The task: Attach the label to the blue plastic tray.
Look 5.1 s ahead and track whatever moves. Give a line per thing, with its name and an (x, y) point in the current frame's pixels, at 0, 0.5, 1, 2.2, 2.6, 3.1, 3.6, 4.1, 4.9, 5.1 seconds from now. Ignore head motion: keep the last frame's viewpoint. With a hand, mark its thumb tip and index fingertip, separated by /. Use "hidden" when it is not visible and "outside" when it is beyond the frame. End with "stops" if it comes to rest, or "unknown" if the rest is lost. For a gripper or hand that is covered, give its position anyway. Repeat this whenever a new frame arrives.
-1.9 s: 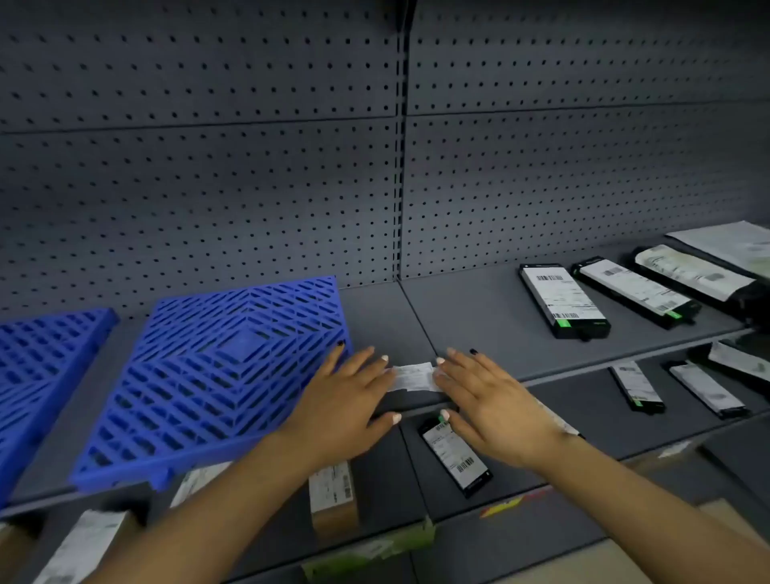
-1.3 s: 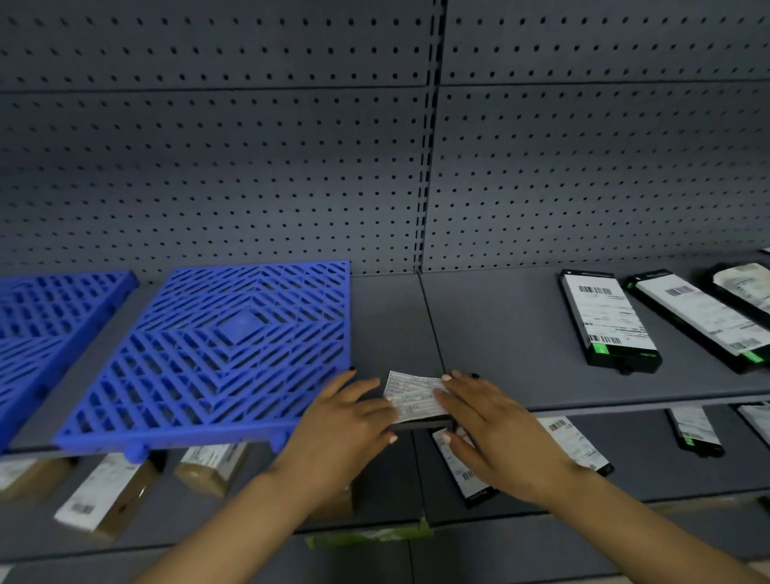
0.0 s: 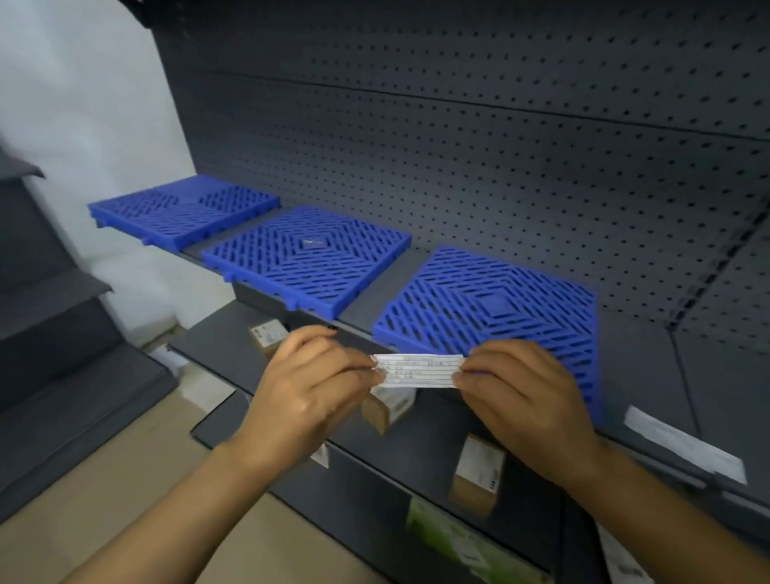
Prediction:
white paper label: (417, 371) (184, 299) (164, 238) (133, 209) (128, 215) (133, 217) stops
left hand: (374, 375)/(375, 367) (140, 306)/(152, 303) (131, 250)/(142, 243) (103, 202)/(125, 214) (100, 207)/(124, 219) (105, 209)/(129, 218) (103, 188)/(131, 184) (185, 215)/(220, 201) (416, 397)/(476, 380) (501, 409)/(559, 392)
right hand: (459, 375)/(461, 372) (215, 301)/(230, 300) (185, 237)/(195, 241) (142, 218)/(143, 217) (133, 219)/(139, 226) (132, 225)/(140, 229) (136, 201)/(154, 202) (214, 235)/(239, 231) (476, 514)/(504, 497) (578, 524)/(604, 506)

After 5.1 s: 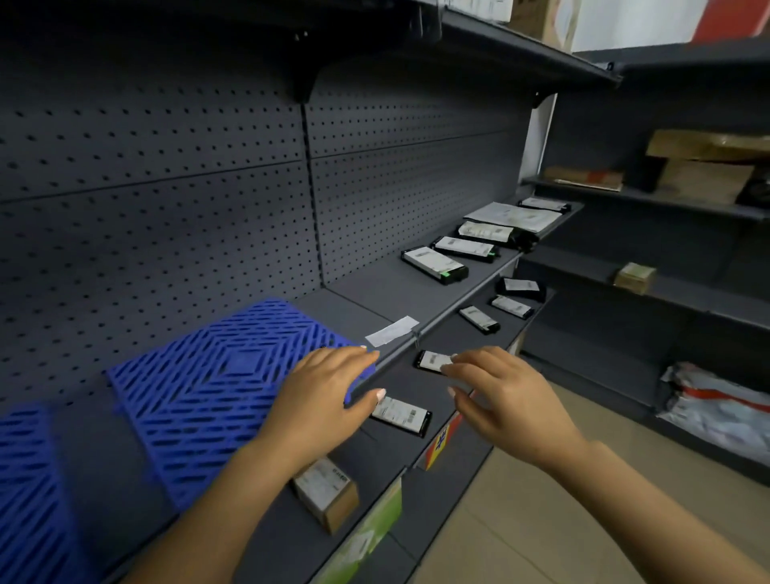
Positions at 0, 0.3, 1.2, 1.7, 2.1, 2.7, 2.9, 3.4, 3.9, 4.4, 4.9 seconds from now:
white paper label: (392, 331) (392, 331) (393, 328) (399, 334) (404, 332) (376, 334) (336, 357) (143, 520) outside outside outside
left hand: (384, 390)/(377, 353) (392, 343)/(387, 316) (404, 338)/(386, 336) (401, 365)/(400, 349) (401, 354)/(404, 346) (373, 352)/(368, 346) (331, 381)/(324, 373) (111, 583)/(110, 564) outside outside outside
right hand: (455, 388)/(448, 371) (444, 343)/(439, 333) (416, 325)/(406, 324) (418, 327)/(412, 328) (423, 328)/(416, 331) (396, 323)/(392, 327) (361, 338)/(355, 346) (192, 486)/(186, 488) (51, 577)/(47, 582) outside outside

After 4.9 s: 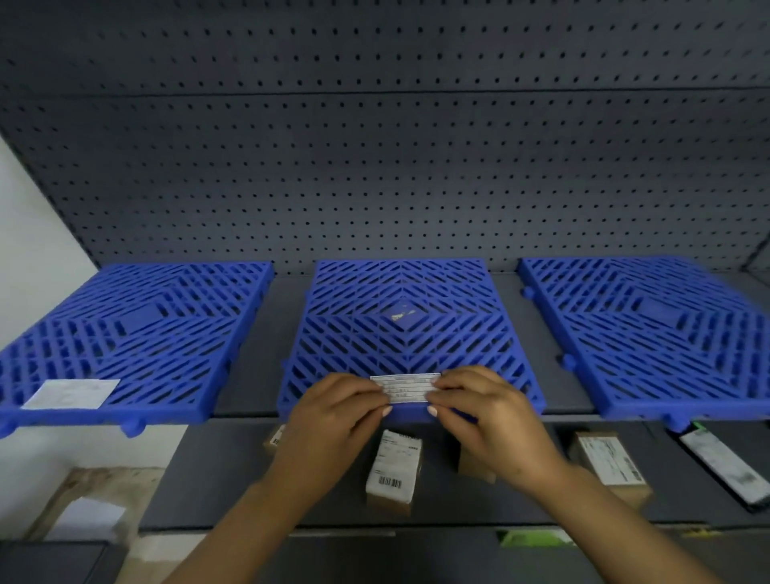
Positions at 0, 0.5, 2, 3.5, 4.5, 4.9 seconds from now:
white paper label: hidden hidden outside (740, 386) (734, 386) (734, 386)
left hand: (385, 407)/(386, 395) (431, 405)/(425, 352) outside (762, 396)/(729, 398) outside/(749, 355) outside
right hand: (433, 407)/(428, 395) (493, 409)/(487, 377) outside outside outside outside

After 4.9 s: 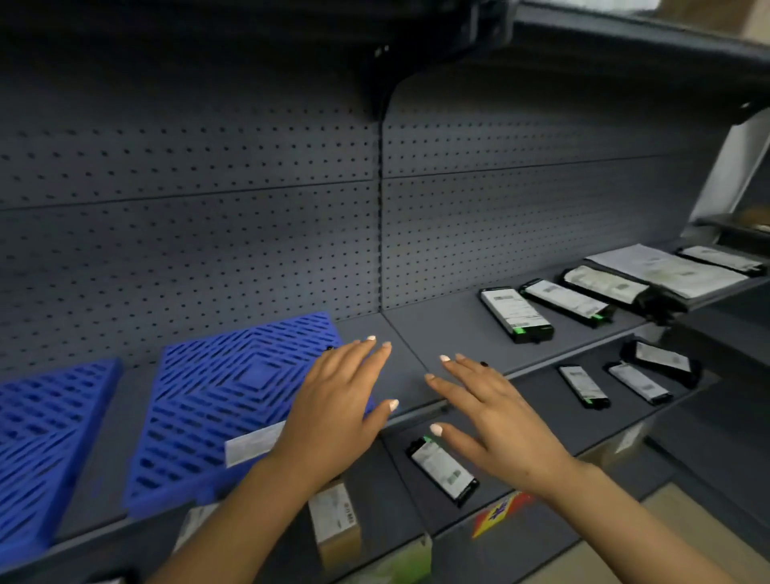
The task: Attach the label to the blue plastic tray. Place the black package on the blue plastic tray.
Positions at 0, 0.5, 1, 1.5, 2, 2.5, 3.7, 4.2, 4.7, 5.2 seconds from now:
flat black box with green tag: (515, 313) (515, 313) (515, 313) (515, 313) (523, 306) (523, 306) (324, 358) (232, 365) (216, 372) (204, 372)
flat black box with green tag: (567, 301) (567, 301) (567, 301) (567, 301) (559, 300) (563, 297) (412, 323) (332, 344) (309, 348) (314, 348)
left hand: (397, 397)/(383, 346) (620, 399)/(588, 341) (622, 362)/(599, 318) (576, 320)/(539, 298) (574, 322)/(542, 298) (562, 325)/(543, 311) (378, 388)/(350, 354) (263, 395)/(249, 362) (245, 398)/(234, 369) (288, 365)/(271, 330)
right hand: (434, 425)/(429, 379) (695, 409)/(664, 359) (720, 379)/(695, 344) (626, 323)/(613, 304) (585, 313)/(561, 293) (593, 309)/(566, 291) (449, 356)/(421, 330) (340, 381)/(329, 344) (310, 379)/(302, 347) (328, 362)/(322, 326)

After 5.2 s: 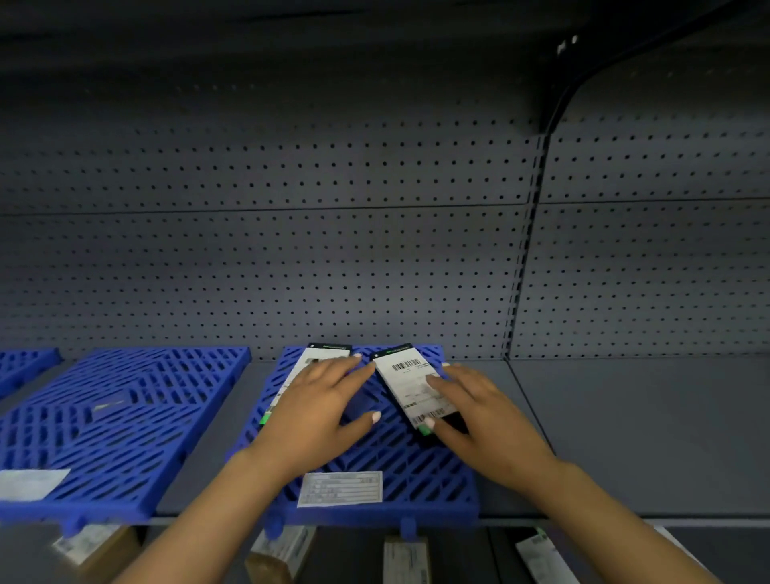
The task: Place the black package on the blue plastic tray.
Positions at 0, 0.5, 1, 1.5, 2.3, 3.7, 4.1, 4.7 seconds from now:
left hand: (378, 412)/(372, 363) (693, 443)/(660, 376) outside outside outside outside outside outside
right hand: (426, 419)/(428, 371) outside/(742, 406) outside outside outside outside outside outside

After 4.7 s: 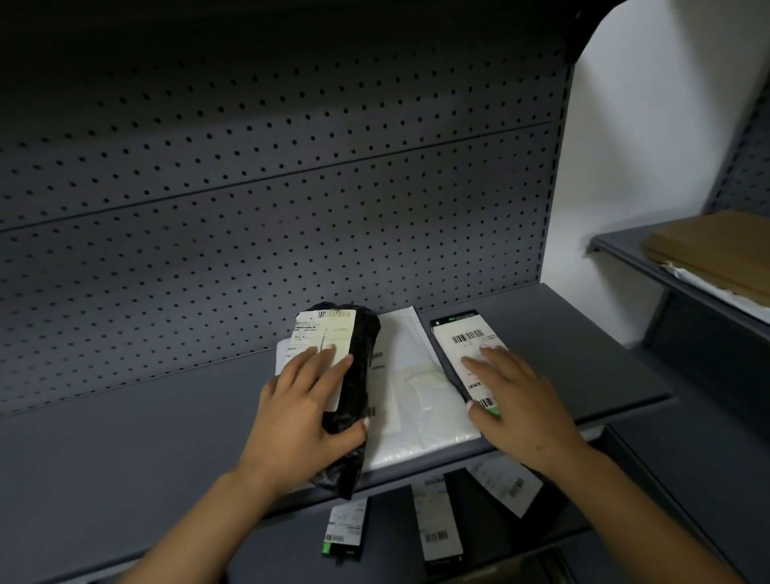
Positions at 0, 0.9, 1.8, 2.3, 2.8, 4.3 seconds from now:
black plastic bag package: (331, 388) outside outside outside outside hidden
flat black box with green tag: (476, 364) outside outside outside outside outside
left hand: (365, 420)/(349, 357) outside outside outside outside unknown
right hand: (469, 400)/(462, 352) outside outside outside outside unknown

